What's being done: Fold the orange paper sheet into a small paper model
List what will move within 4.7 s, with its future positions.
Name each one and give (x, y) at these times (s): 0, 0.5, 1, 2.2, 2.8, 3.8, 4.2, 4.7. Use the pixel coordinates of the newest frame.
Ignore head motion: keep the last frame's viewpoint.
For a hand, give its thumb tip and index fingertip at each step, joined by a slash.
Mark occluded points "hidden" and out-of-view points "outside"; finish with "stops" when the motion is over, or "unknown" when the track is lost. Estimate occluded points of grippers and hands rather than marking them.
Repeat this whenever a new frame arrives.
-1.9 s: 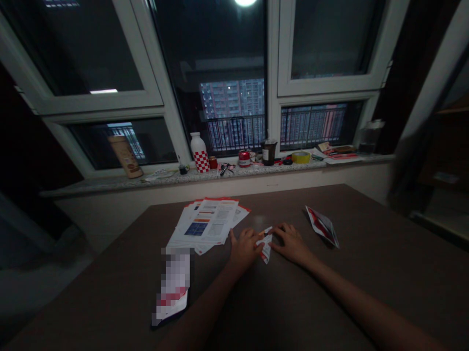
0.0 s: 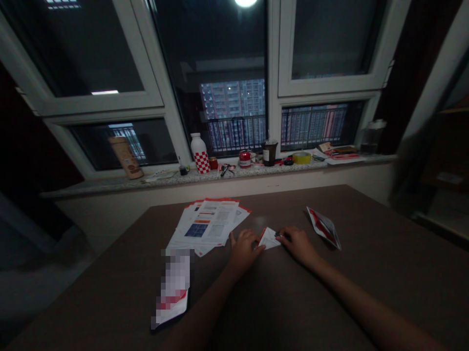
left hand: (264, 246)/(261, 245) (263, 242)/(262, 246) (262, 243)/(263, 247) (265, 245)/(266, 245) (269, 254)/(269, 243) (266, 250)/(266, 242) stops
right hand: (278, 237)/(279, 238) (278, 236)/(277, 236) (278, 237)/(277, 237) (275, 241)/(271, 237) (278, 236)/(278, 232) (276, 242)/(272, 240) (275, 239)/(273, 238) (275, 236)/(271, 231)

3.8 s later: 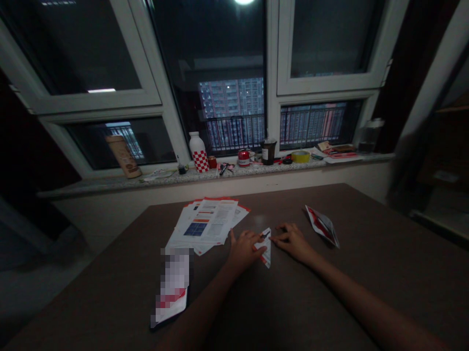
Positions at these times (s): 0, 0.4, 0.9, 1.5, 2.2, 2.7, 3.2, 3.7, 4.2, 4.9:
right hand: (275, 241)/(271, 239) (274, 237)/(272, 237) (273, 235)/(270, 229) (272, 236)/(270, 235) (272, 245)/(270, 235) (273, 258)/(270, 234) (274, 266)/(270, 233) (275, 236)/(269, 234) (275, 234)/(269, 229) (271, 237)/(271, 234)

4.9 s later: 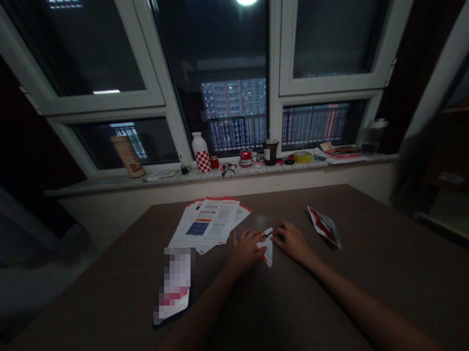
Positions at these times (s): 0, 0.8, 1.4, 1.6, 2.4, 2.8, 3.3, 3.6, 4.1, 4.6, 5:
left hand: (265, 249)/(266, 238) (265, 249)/(266, 238) (264, 248)/(265, 237) (264, 249)/(265, 237) (263, 247)/(259, 231) (263, 245)/(260, 229) (265, 245)/(259, 226) (264, 245)/(266, 236) stops
right hand: (273, 237)/(273, 234) (274, 257)/(271, 235) (275, 247)/(271, 236) (277, 242)/(271, 240) (277, 237)/(273, 227) (274, 239)/(270, 234) (273, 233)/(271, 236) (272, 234)/(271, 235) stops

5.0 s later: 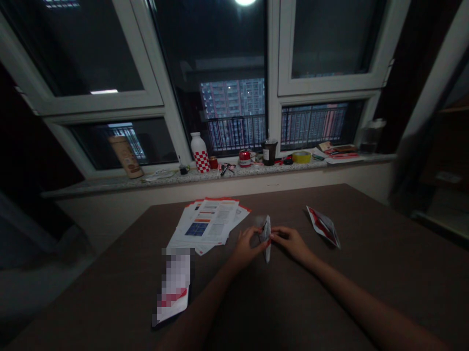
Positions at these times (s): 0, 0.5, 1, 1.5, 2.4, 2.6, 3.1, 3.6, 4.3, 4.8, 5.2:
left hand: (266, 244)/(263, 234) (259, 242)/(261, 235) (254, 242)/(258, 237) (257, 240)/(258, 242) (259, 242)/(262, 241) (259, 243)/(261, 242) (258, 243)/(262, 235) (258, 244)/(263, 233) (258, 245)/(256, 246) (257, 247)/(258, 242) (259, 247)/(264, 234)
right hand: (270, 237)/(267, 234) (275, 235)/(271, 231) (279, 239)/(275, 238) (279, 244)/(275, 245) (273, 241)/(268, 238) (274, 242)/(270, 240) (275, 243)/(269, 235) (276, 241)/(268, 233) (276, 242)/(277, 243) (278, 242)/(274, 240) (279, 243)/(266, 233)

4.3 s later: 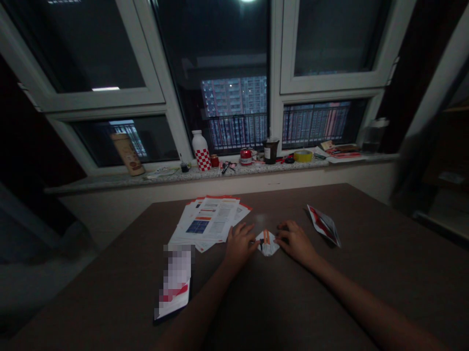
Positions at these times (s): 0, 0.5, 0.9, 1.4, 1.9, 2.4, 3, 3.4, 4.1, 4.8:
left hand: (258, 243)/(256, 244) (258, 244)/(259, 240) (259, 245)/(264, 232) (258, 241)/(261, 236) (263, 249)/(262, 233) (265, 252)/(261, 234) (265, 250)/(260, 234) (265, 251)/(260, 234) (265, 251)/(259, 232) (261, 243)/(260, 230)
right hand: (277, 240)/(278, 241) (278, 241)/(274, 238) (280, 242)/(267, 231) (278, 239)/(271, 237) (275, 248)/(272, 237) (272, 249)/(270, 237) (273, 253)/(268, 251) (271, 250)/(265, 250) (273, 245)/(266, 235) (275, 238)/(273, 231)

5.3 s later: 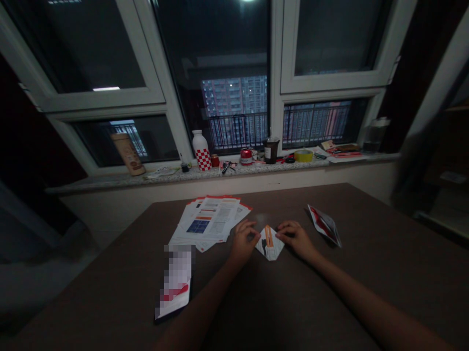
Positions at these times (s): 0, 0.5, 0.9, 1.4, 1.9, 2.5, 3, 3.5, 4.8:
folded white and orange paper: (270, 242) (269, 241) (269, 239) (269, 236) (267, 233) (267, 233) (261, 210) (261, 210) (266, 231)
left hand: (258, 235)/(259, 237) (257, 234)/(258, 236) (256, 232)/(257, 236) (252, 230)/(254, 233) (243, 233)/(245, 234) (248, 235)/(251, 229) (250, 234)/(253, 233) (249, 234)/(251, 232) (249, 231)/(254, 222)
right hand: (277, 235)/(277, 237) (277, 232)/(277, 235) (277, 231)/(278, 234) (281, 228)/(282, 231) (287, 227)/(288, 231) (285, 232)/(285, 225) (281, 238)/(272, 223) (271, 235)/(266, 221) (277, 236)/(276, 235)

